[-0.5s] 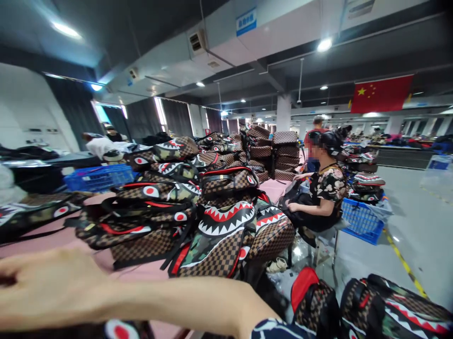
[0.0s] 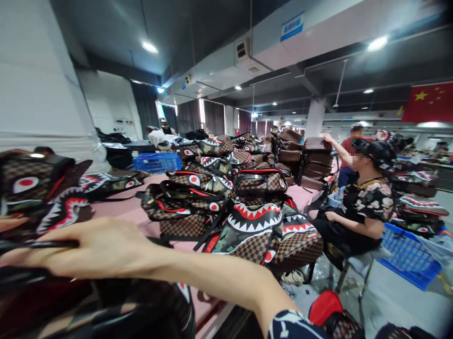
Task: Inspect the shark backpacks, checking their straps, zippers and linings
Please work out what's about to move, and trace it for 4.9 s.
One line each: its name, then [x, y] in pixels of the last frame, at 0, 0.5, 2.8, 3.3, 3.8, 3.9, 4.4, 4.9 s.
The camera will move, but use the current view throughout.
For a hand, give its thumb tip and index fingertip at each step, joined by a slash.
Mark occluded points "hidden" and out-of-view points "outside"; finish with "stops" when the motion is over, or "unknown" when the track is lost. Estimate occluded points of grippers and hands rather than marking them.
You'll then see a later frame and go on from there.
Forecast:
small black thread snips: hidden hidden hidden hidden [186, 225] [184, 239] [128, 270] [142, 263]

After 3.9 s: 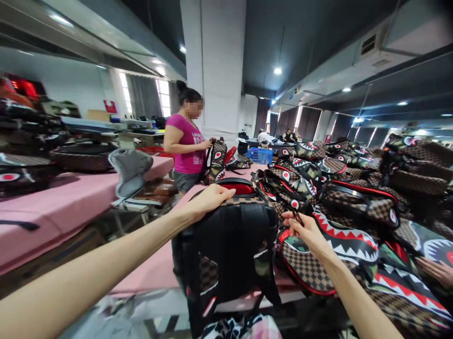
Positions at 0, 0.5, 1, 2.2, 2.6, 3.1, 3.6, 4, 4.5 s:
checkered camo shark backpack: [226, 254] [225, 251] [233, 250] [223, 254] [225, 256] [231, 256] [232, 257] [232, 256] [232, 265]
small black thread snips: [295, 217] [267, 216] [272, 217] [259, 216] [247, 212] [239, 215] [239, 215] [239, 217] [284, 234]
left hand: [238, 190]/[224, 206] [234, 194]/[227, 205] [217, 220]/[220, 226] [228, 226]/[231, 219] [208, 231]/[197, 228] [222, 214]/[223, 215] [223, 213]/[224, 216] [222, 213]/[223, 220] [209, 247]/[223, 261]
right hand: [286, 213]/[281, 214] [250, 225]/[247, 218] [256, 221]/[252, 214] [253, 214]/[256, 206] [249, 215]/[243, 206] [247, 218]/[243, 215] [247, 218]/[243, 215] [245, 217]/[242, 217] [283, 229]/[282, 228]

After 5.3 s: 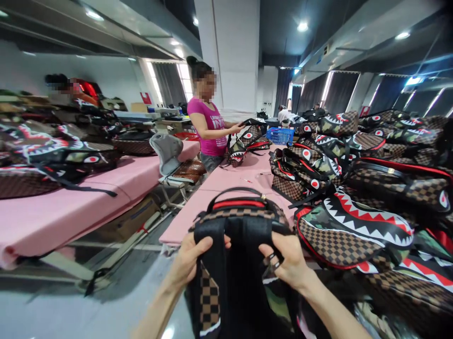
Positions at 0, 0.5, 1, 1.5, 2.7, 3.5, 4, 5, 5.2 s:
checkered camo shark backpack: [242, 268] [241, 252] [242, 256] [244, 239] [243, 247] [244, 251] [246, 232] [250, 232] [250, 232]
small black thread snips: [273, 261] [294, 228] [293, 232] [298, 236] [283, 250] [280, 248] [276, 213] [291, 218] [291, 218]
left hand: [212, 241]/[222, 240] [212, 257]/[219, 264] [212, 261]/[219, 270] [227, 210]/[229, 211] [226, 270]/[229, 271] [219, 255]/[222, 256] [253, 183]/[255, 180] [265, 188]/[257, 189] [265, 188]/[257, 189]
right hand: [264, 250]/[258, 243] [291, 233]/[290, 224] [285, 230]/[282, 230] [285, 233]/[284, 229] [275, 253]/[276, 255] [270, 250]/[272, 246] [270, 215]/[269, 217] [284, 219]/[283, 222] [284, 219]/[283, 222]

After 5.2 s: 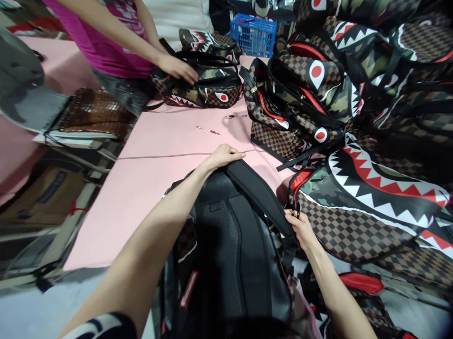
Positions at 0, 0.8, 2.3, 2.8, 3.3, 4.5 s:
checkered camo shark backpack: [226, 254] [231, 261] [214, 268] [217, 261] [198, 295] outside
small black thread snips: [295, 210] [294, 205] [290, 223] [291, 243] [185, 275] [165, 325]
left hand: [245, 155]/[230, 158] [234, 179]/[226, 160] [123, 194]/[137, 193] unknown
right hand: [285, 214]/[281, 214] [283, 208]/[285, 214] [277, 225]/[282, 221] [276, 242]/[280, 234] [152, 297]/[176, 283] [166, 337]/[170, 321]

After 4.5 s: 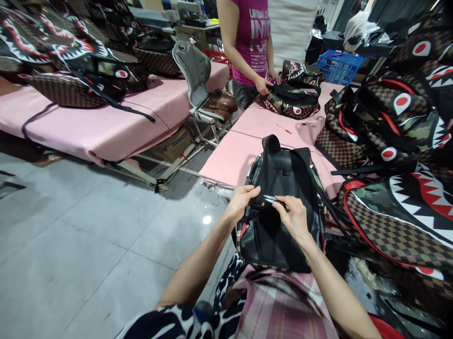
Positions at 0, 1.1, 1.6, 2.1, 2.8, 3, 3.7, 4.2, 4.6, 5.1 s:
small black thread snips: [274, 200] [305, 176] [309, 178] [310, 174] [303, 174] [302, 173] [303, 173] [300, 172] [299, 175] [301, 183]
left hand: [266, 188]/[261, 196] [290, 172]/[285, 168] [294, 184]/[296, 174] [293, 169]/[290, 174] [296, 167]/[288, 172] [296, 167]/[288, 172] [296, 167]/[288, 172] [295, 168]/[287, 173] [295, 167]/[289, 173] [292, 173]/[290, 175]
right hand: [275, 203]/[274, 201] [301, 180]/[302, 179] [306, 180]/[307, 181] [309, 176]/[308, 170] [307, 176]/[304, 175] [307, 175]/[303, 173] [307, 174]/[303, 174] [306, 174]/[301, 174] [306, 175]/[303, 175] [300, 184]/[298, 185]

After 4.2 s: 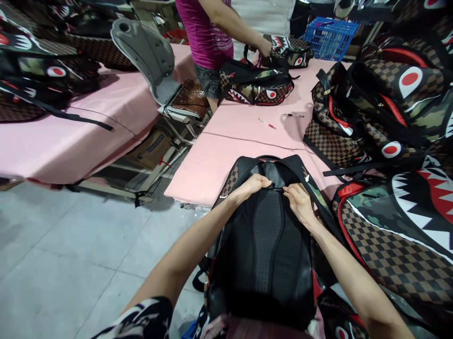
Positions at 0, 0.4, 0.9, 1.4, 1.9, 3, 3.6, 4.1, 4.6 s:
checkered camo shark backpack: [263, 242] [262, 242] [259, 250] [262, 264] [267, 260] [270, 252] stops
small black thread snips: [280, 189] [279, 194] [281, 205] [289, 241] [288, 234] [298, 206] [297, 213] [297, 210] [294, 199]
left hand: [274, 183]/[265, 189] [273, 183]/[268, 190] [269, 194]/[268, 194] [268, 217]/[262, 219] [280, 203]/[278, 202] [276, 200]/[276, 200] [282, 198]/[281, 200] [281, 202]/[281, 203] [277, 203]/[279, 206]
right hand: [287, 192]/[281, 192] [287, 194]/[285, 193] [280, 206]/[278, 207] [288, 234]/[286, 234] [292, 229]/[284, 227] [300, 205]/[299, 202] [298, 215]/[298, 213] [299, 213]/[298, 211] [299, 200]/[296, 200]

